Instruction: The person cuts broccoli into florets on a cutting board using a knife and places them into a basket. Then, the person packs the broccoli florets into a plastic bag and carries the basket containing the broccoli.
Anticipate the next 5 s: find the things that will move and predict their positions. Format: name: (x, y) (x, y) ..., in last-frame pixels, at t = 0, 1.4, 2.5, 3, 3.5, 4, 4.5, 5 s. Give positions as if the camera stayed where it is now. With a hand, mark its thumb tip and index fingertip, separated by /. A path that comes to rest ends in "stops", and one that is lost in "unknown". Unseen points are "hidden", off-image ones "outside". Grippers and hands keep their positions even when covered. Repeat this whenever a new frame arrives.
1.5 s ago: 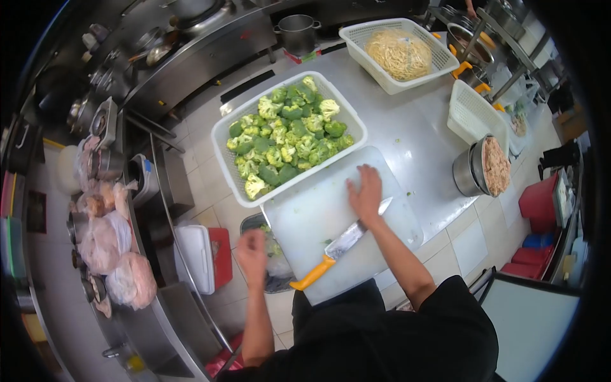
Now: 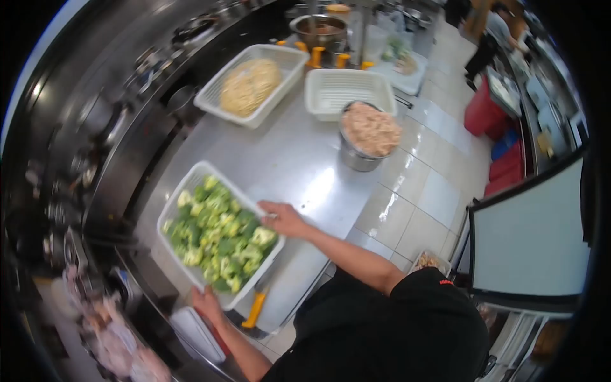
clear plastic bag with broccoli: (393, 44) (386, 41) (417, 18) (415, 34) (250, 185) (242, 250) stops
left hand: (206, 285)/(202, 280) (327, 131)/(315, 128) (333, 104)/(329, 109) (393, 15)/(348, 19) (194, 217)/(197, 214) (199, 285)/(188, 281) (189, 283)/(197, 282) (196, 270)/(195, 273)
right hand: (264, 220)/(260, 202) (395, 31)/(390, 34) (426, 2)/outside outside (218, 89)/(209, 104) (259, 204)/(246, 188) (243, 185)/(242, 193) (225, 221)/(221, 206)

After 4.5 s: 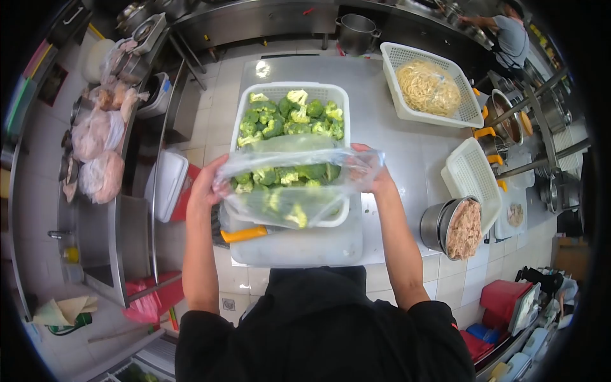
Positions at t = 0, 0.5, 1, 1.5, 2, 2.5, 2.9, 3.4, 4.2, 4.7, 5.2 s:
white plastic basket of broccoli: (291, 151) (291, 151) (291, 151) (297, 149) (415, 189) (531, 329) (539, 284) (541, 237) (544, 205) stops
clear plastic bag with broccoli: (291, 183) (289, 182) (289, 175) (296, 178) (436, 241) (524, 359) (537, 309) (543, 256) (552, 209) stops
dark rectangular metal tray: hidden hidden hidden hidden hidden (488, 210) (488, 210) (488, 210) (488, 210) (483, 208) (507, 251)
left hand: (224, 157)/(232, 164) (247, 157)/(240, 157) (233, 167)/(224, 164) (235, 162)/(247, 162) (363, 165)/(357, 146) (536, 344)/(541, 324) (540, 277)/(535, 274) (540, 231)/(534, 230) (518, 239)/(511, 238) (479, 291)/(474, 295) (488, 288)/(484, 294)
right hand: (360, 146)/(350, 149) (317, 153)/(326, 138) (344, 164)/(356, 149) (342, 162)/(348, 166) (468, 218)/(454, 210) unknown

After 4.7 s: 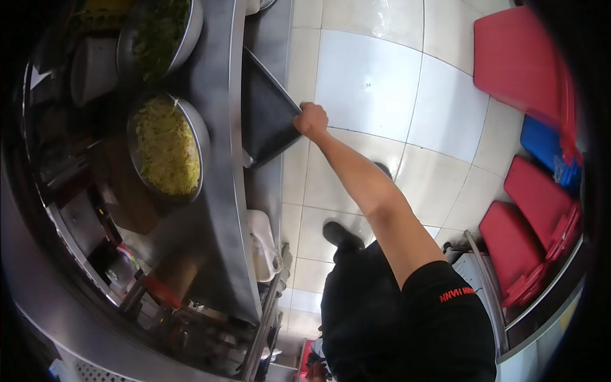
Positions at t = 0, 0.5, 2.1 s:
white plastic basket of broccoli: (95, 371) (95, 371) (135, 363)
dark rectangular metal tray: (264, 113) (397, 188) hidden
left hand: (322, 353)/(325, 353) (341, 349)/(341, 352) (259, 378)/(263, 371)
right hand: (302, 116)/(303, 113) (468, 228)/(461, 215) (249, 376)/(231, 340)

